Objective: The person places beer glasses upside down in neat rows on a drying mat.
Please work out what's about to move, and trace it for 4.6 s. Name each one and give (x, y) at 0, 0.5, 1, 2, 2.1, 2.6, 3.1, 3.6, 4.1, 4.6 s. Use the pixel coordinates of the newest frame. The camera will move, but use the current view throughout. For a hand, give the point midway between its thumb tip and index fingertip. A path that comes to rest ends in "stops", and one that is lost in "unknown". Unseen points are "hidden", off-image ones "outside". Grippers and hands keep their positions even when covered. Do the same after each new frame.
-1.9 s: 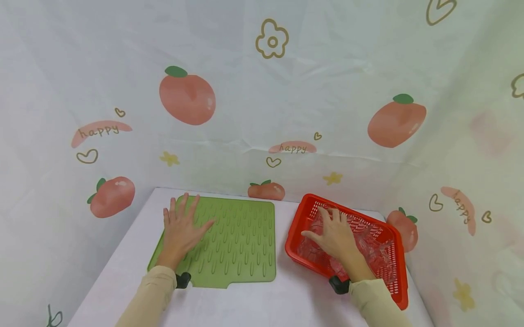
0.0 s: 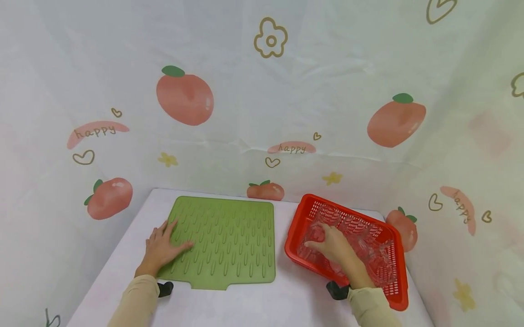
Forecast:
clear glass beer mug: (312, 241) (312, 241) (312, 241) (312, 235) (312, 233) (310, 223) (302, 207) (290, 207) (278, 205) (262, 204)
right hand: (312, 237) (311, 237) (310, 238) (315, 227) (316, 226) (313, 218) (313, 206) (305, 203) (295, 201) (279, 202)

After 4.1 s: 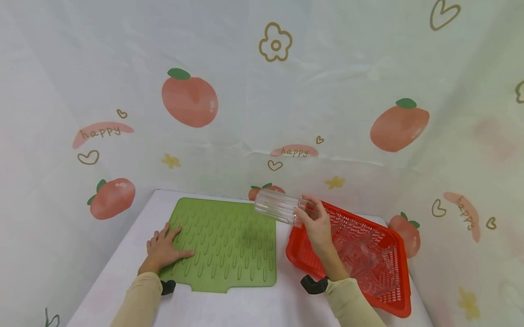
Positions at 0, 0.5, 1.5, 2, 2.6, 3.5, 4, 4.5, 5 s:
clear glass beer mug: (280, 207) (265, 206) (243, 208) (238, 210) (235, 210) (229, 211) (227, 212) (224, 213) (215, 212)
left hand: (183, 242) (182, 242) (181, 242) (179, 222) (197, 195) (214, 196) (217, 201) (218, 204) (213, 205)
right hand: (297, 204) (281, 205) (258, 206) (252, 207) (249, 206) (242, 209) (239, 209) (237, 213) (241, 217)

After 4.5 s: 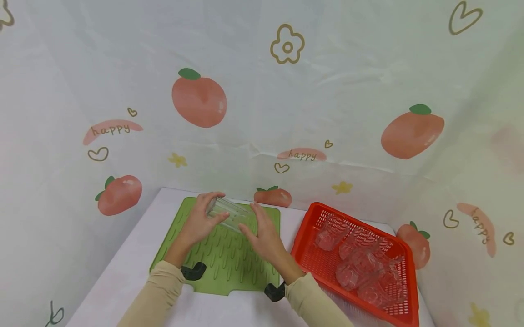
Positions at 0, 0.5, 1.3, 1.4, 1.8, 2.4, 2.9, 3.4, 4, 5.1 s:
clear glass beer mug: (229, 214) (220, 213) (205, 205) stops
left hand: (224, 205) (218, 206) (208, 201) (207, 202) (204, 202) (206, 201) (205, 195) (198, 194) (189, 207) (189, 235)
right hand: (242, 215) (246, 219) (257, 223) (259, 223) (267, 225) (281, 225) (291, 226) unknown

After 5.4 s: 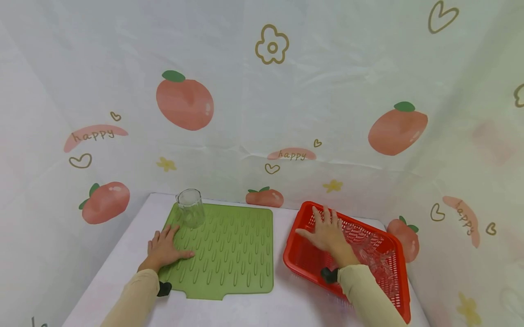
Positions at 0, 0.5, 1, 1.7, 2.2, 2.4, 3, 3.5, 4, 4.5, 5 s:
clear glass beer mug: (322, 234) (322, 234) (319, 236) (320, 236) (319, 234) (318, 233) (314, 224) (310, 211) (299, 202) (286, 201) (272, 206)
right hand: (305, 220) (312, 223) (312, 227) (317, 225) (314, 230) (315, 229) (311, 223) (311, 209) (306, 203) (299, 201) (284, 205)

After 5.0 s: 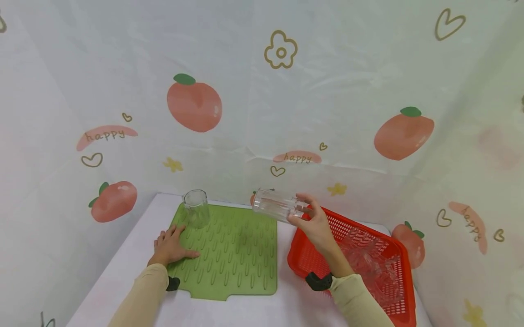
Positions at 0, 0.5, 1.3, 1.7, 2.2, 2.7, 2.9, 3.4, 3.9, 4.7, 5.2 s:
clear glass beer mug: (279, 206) (269, 211) (256, 216) (253, 217) (251, 219) (246, 221) (244, 221) (245, 224) (244, 225) (236, 224) (229, 221)
left hand: (187, 242) (187, 242) (187, 240) (184, 230) (200, 220) (218, 204) (224, 205) (227, 205) (230, 208) stops
right hand: (290, 207) (278, 212) (265, 217) (263, 218) (261, 219) (256, 222) (254, 223) (252, 225) (252, 227) (257, 226) (261, 223)

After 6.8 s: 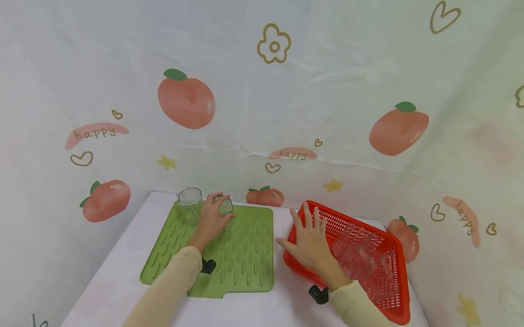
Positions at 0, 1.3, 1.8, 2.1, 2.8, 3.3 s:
left hand: (229, 207) (227, 198) (228, 198) (226, 197) (211, 202) (197, 209)
right hand: (283, 225) (301, 224) (308, 224) (315, 225) (329, 229) (336, 234)

